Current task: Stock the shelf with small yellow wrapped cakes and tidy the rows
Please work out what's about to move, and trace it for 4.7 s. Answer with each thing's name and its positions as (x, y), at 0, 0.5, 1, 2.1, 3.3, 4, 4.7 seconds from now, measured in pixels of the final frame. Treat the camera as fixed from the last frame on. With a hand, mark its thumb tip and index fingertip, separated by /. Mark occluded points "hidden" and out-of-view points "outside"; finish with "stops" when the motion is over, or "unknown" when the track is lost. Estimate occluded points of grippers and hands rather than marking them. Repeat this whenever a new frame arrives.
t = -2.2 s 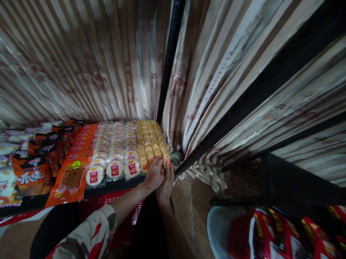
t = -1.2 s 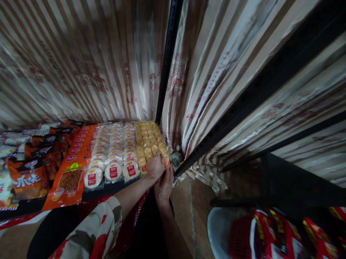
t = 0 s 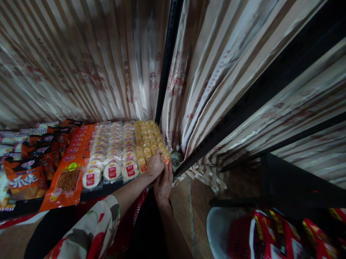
left hand: (162, 155)/(162, 153) (163, 156)/(162, 155) (164, 155)/(162, 155) (164, 152)/(163, 150) (166, 153)/(166, 146) (150, 151)/(149, 143) (148, 159)/(148, 149)
right hand: (162, 174)/(166, 163) (161, 176)/(166, 164) (162, 176)/(165, 165) (162, 175)/(165, 163) (162, 176)/(164, 164) (161, 162)/(163, 150) (141, 140)/(142, 134)

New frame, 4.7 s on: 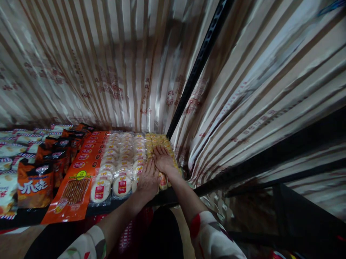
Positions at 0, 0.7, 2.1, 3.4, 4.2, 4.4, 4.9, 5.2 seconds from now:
right hand: (154, 155)/(154, 148) (151, 147)/(152, 141) (147, 141)/(149, 137) (153, 141)/(157, 136) (155, 144)/(159, 139) (153, 145)/(157, 140) (156, 145)/(159, 140) (159, 153)/(159, 147)

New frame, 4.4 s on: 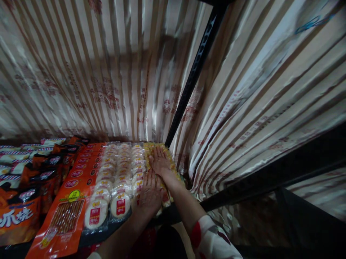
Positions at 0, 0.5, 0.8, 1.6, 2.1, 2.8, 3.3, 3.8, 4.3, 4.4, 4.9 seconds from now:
left hand: (162, 188)/(160, 174) (162, 188)/(161, 175) (162, 191)/(159, 177) (141, 191)/(141, 177) (123, 180)/(123, 170) (116, 153)/(114, 146) (120, 151)/(116, 145) (125, 151)/(125, 147) (126, 151)/(128, 147) (126, 151)/(128, 147) (117, 147)/(115, 142)
right hand: (152, 156)/(156, 149) (156, 156)/(158, 150) (159, 164)/(158, 158) (139, 168)/(139, 160) (125, 163)/(131, 155) (123, 158)/(125, 152) (122, 158)/(125, 152) (124, 160)/(126, 151) (129, 154)/(132, 147) (129, 154)/(132, 147) (122, 149)/(124, 143)

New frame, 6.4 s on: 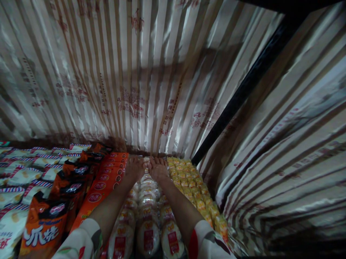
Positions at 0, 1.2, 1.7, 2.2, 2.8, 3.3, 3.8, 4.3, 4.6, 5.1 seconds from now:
left hand: (145, 164)/(143, 159) (142, 170)/(139, 161) (140, 176)/(137, 167) (141, 179)/(139, 169) (143, 184)/(141, 174) (145, 193)/(142, 180) (142, 198)/(139, 183) (144, 205)/(142, 187) (145, 217)/(145, 198) (137, 203)/(131, 187)
right hand: (149, 164)/(151, 157) (145, 168)/(146, 160) (144, 177)/(146, 168) (146, 178)/(147, 168) (148, 181)/(151, 171) (147, 187)/(150, 176) (147, 194)/(150, 181) (150, 201)/(152, 186) (149, 213)/(150, 197) (151, 219)/(152, 201)

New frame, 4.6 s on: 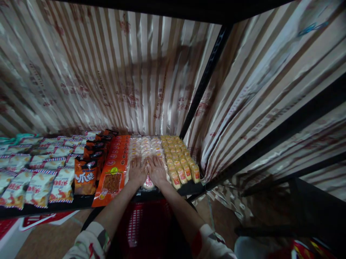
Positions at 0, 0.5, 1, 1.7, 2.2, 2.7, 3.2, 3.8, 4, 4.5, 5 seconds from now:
left hand: (147, 168)/(146, 159) (140, 161)/(136, 154) (138, 159)/(137, 152) (138, 157)/(140, 150) (136, 157)/(138, 151) (140, 168)/(140, 157) (142, 208)/(146, 193) (149, 205)/(150, 194) (155, 200)/(157, 192) (160, 193)/(161, 186) (160, 191)/(160, 183)
right hand: (149, 165)/(149, 158) (150, 167)/(150, 160) (139, 157)/(141, 151) (132, 150)/(133, 146) (131, 147)/(132, 144) (145, 162)/(145, 153) (159, 202)/(157, 189) (159, 202)/(158, 188) (159, 201)/(159, 189) (163, 203)/(160, 190) (162, 203)/(160, 190)

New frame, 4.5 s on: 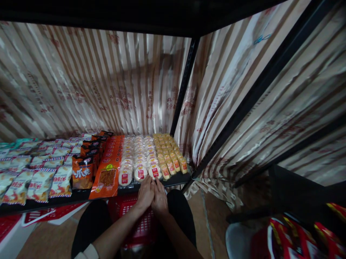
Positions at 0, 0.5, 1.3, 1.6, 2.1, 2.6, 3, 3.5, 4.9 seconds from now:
left hand: (151, 183)/(152, 178) (151, 181)/(152, 175) (154, 183)/(154, 175) (155, 180)/(155, 175) (134, 180)/(133, 169) (134, 181)/(130, 169) (133, 178)/(130, 167) (134, 171)/(131, 162) (114, 172)/(116, 163)
right hand: (154, 191)/(152, 181) (154, 192)/(152, 181) (154, 188)/(153, 178) (154, 185)/(153, 176) (155, 179)/(152, 168) (144, 176)/(145, 165) (142, 175)/(144, 164) (142, 170)/(144, 160) unknown

